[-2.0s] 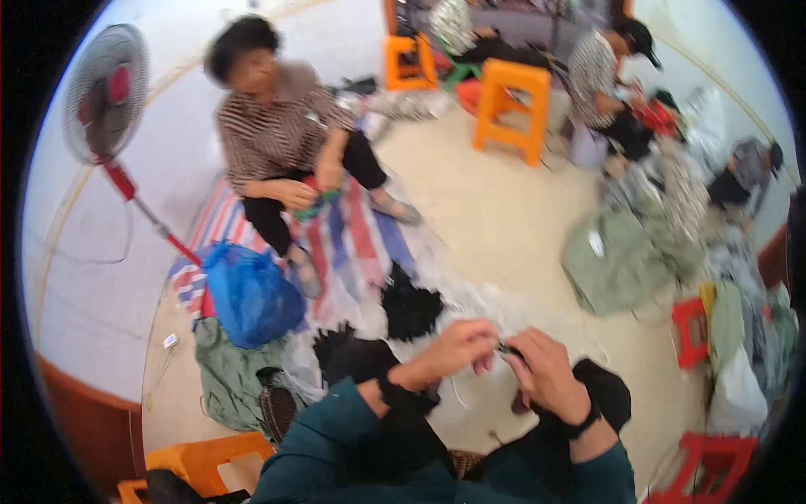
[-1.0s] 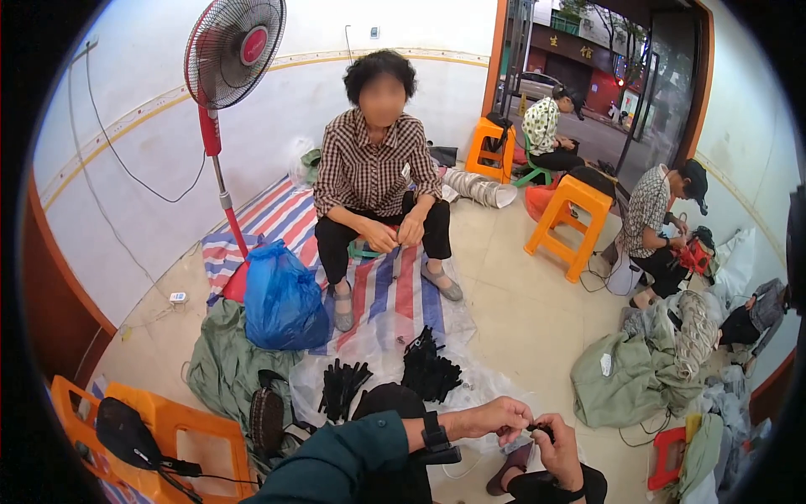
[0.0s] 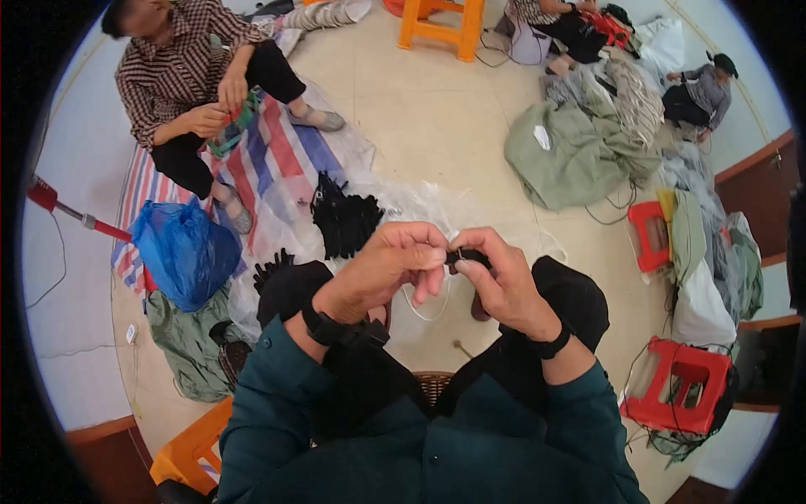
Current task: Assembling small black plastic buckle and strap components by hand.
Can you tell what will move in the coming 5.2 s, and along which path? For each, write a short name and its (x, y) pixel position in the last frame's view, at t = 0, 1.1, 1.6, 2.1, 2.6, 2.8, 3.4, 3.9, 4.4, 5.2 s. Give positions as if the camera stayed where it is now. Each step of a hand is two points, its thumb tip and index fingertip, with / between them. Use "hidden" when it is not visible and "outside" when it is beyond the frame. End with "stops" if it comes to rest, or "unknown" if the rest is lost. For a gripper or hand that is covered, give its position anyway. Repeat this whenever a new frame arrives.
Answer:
black strap with metal buckle: (461, 255) (457, 268) (457, 267) (460, 263) (454, 272) (453, 272) (458, 274) (456, 279) (443, 279) (452, 274)
left hand: (443, 248)/(446, 255) (435, 253)/(434, 272) (435, 253)/(438, 269) (422, 240)/(422, 249) (441, 267)/(441, 275) (436, 269)/(439, 275) (442, 276)/(436, 283) (436, 272)/(436, 284) (433, 268)/(428, 281) (437, 268)/(434, 274)
right hand: (460, 265)/(459, 244) (458, 282)/(458, 257) (460, 279)/(458, 255) (464, 273)/(465, 251) (454, 282)/(451, 260) (454, 284)/(452, 262) (457, 285)/(455, 261) (455, 289)/(456, 263) (450, 289)/(452, 273) (450, 286)/(454, 261)

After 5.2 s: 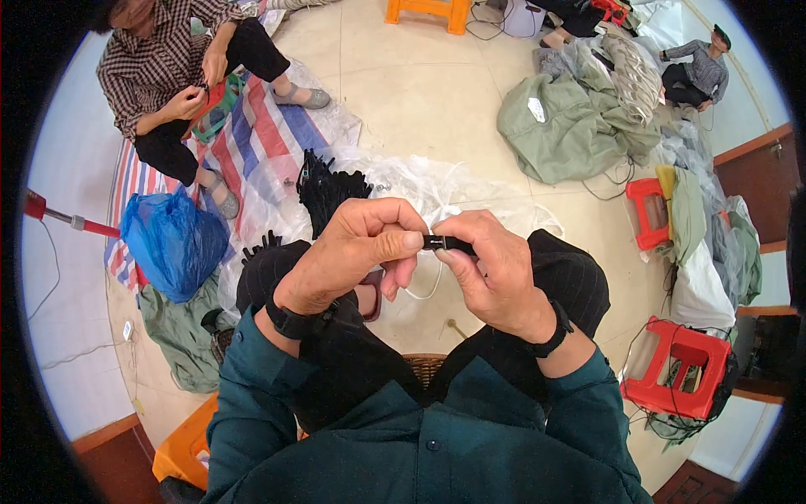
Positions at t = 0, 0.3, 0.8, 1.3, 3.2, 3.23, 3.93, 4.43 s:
black strap with metal buckle: (441, 242) (436, 248) (438, 255) (436, 259) (450, 257) (452, 258) (440, 263) (439, 268)
left hand: (423, 235)/(421, 242) (420, 247)/(421, 250) (420, 254)/(421, 257) (422, 253)/(421, 257) (443, 256)/(442, 266) (442, 257)/(441, 267) (431, 267)/(427, 277) (429, 265)/(427, 281)
right hand: (440, 255)/(442, 226) (440, 257)/(439, 233) (443, 267)/(440, 239) (441, 269)/(434, 242) (454, 274)/(443, 252) (454, 276)/(444, 253) (441, 276)/(438, 256) (440, 278)/(443, 261)

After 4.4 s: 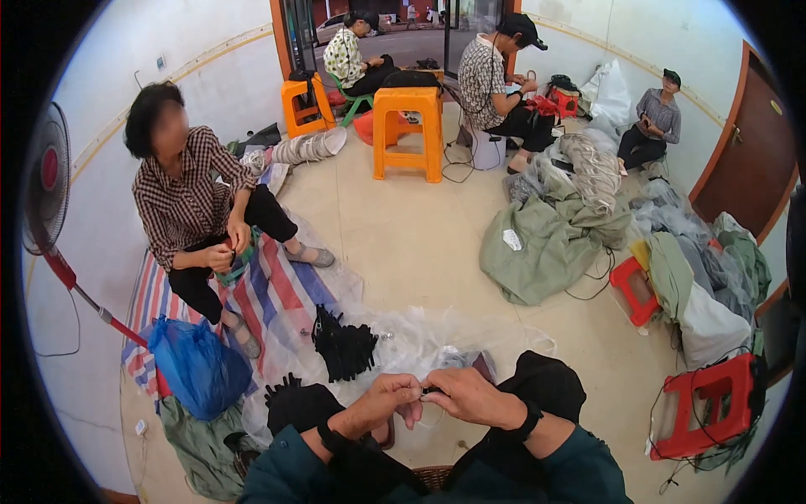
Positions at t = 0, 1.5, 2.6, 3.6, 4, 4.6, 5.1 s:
black strap with metal buckle: (428, 391) (424, 362) (425, 363) (426, 362) (422, 351) stops
left hand: (420, 389)/(420, 401) (408, 368)/(414, 365) (420, 371)/(422, 378) (420, 369)/(425, 368) (414, 365)/(418, 364) stops
right hand: (430, 398)/(430, 385) (428, 364)/(421, 354) (429, 354)/(420, 349) (435, 344)/(432, 348) (446, 330)/(442, 323) (428, 363)/(418, 345) (430, 362)/(423, 348)

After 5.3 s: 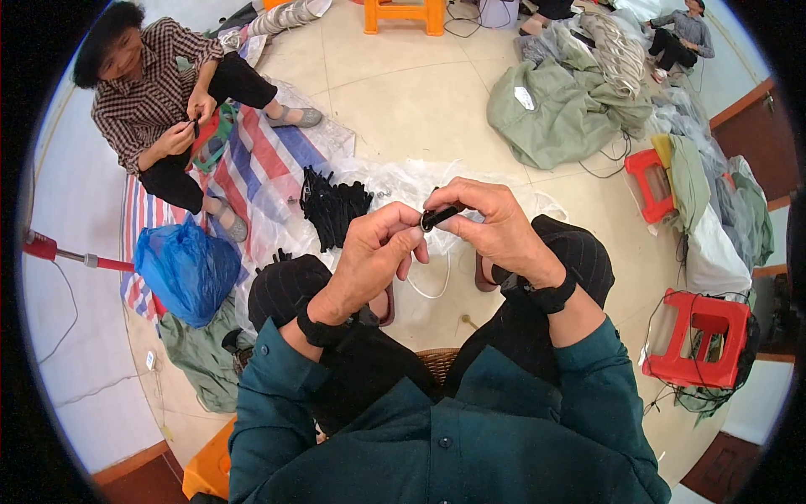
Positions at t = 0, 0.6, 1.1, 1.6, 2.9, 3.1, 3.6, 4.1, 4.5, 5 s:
black strap with metal buckle: (432, 218) (421, 201) (412, 199) (410, 204) (415, 209) (414, 214) (422, 241) (418, 223) (416, 212) (434, 208)
left hand: (418, 229)/(425, 229) (413, 218)/(416, 217) (403, 214)/(407, 211) (399, 214)/(401, 211) (411, 224)/(412, 217) (409, 229)/(409, 220) (416, 247)/(421, 239) (411, 235)/(415, 228) (401, 224)/(409, 215) (417, 223)/(420, 234)
right hand: (444, 223)/(432, 206) (444, 212)/(436, 197) (436, 205)/(424, 206) (428, 207)/(421, 217) (433, 200)/(423, 205) (429, 206)/(416, 201) (437, 220)/(425, 229) (434, 201)/(429, 208) (453, 190)/(435, 201) (431, 215)/(436, 219)

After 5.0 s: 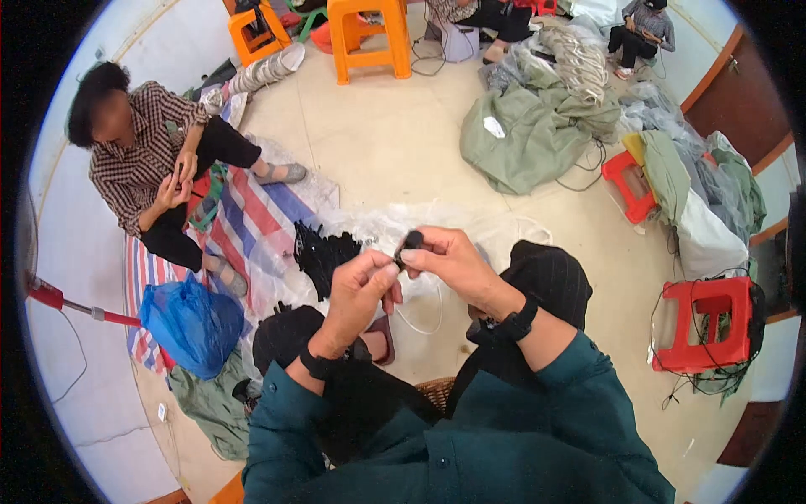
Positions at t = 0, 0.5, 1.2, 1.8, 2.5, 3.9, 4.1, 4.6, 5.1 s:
black strap with metal buckle: (405, 252) (415, 251) (306, 289) hidden hidden hidden hidden hidden hidden
plain black strap: hidden hidden hidden hidden (313, 339) (235, 264) (279, 242) (245, 236) (237, 238)
left hand: (392, 267)/(397, 276) (404, 265)/(405, 270) (310, 309)/(312, 311) (325, 272)/(324, 268) (320, 355)/(319, 352) (229, 275)/(239, 261) (264, 260)/(280, 235) (249, 247)/(251, 241) (246, 246)/(253, 245)
right hand: (403, 259)/(409, 261) (415, 250)/(424, 245) (421, 267)/(421, 268) (417, 290)/(416, 289) (406, 294)/(408, 295) (395, 261)/(398, 264) (395, 268)/(395, 270) (385, 257)/(386, 254) (385, 265)/(385, 259)

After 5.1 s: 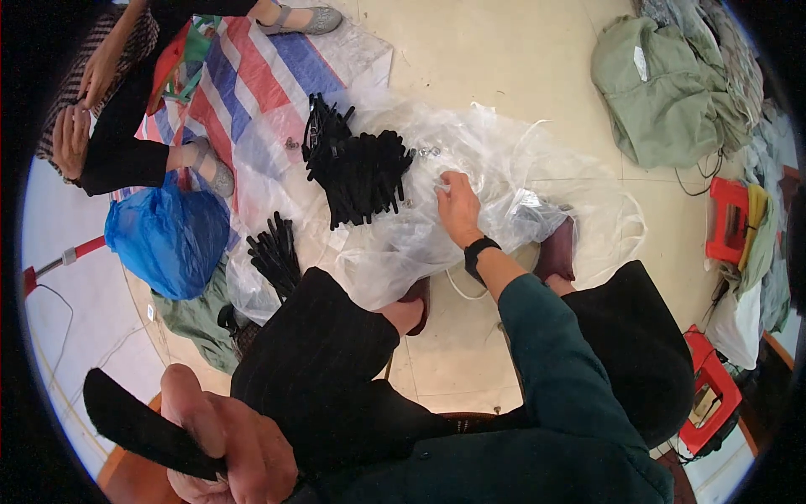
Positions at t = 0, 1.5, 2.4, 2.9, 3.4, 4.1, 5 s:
plain black strap: (154, 435) (164, 483) (379, 407) (559, 382) (509, 357) (529, 382) (541, 399)
small metal buckle: hidden hidden (510, 399) (604, 400) (547, 387) (570, 383) (640, 392)
left hand: (180, 432)/(190, 420) (199, 467)/(203, 438) (392, 421)/(419, 383) (580, 383)/(575, 384) (535, 367)/(534, 362) (539, 407)/(560, 363) (535, 408)/(552, 390)
right hand: (441, 188)/(443, 180) (440, 215)/(437, 202) (527, 406)/(523, 385) (611, 400)/(636, 390) (548, 397)/(563, 407) (576, 393)/(580, 371) (628, 404)/(652, 383)

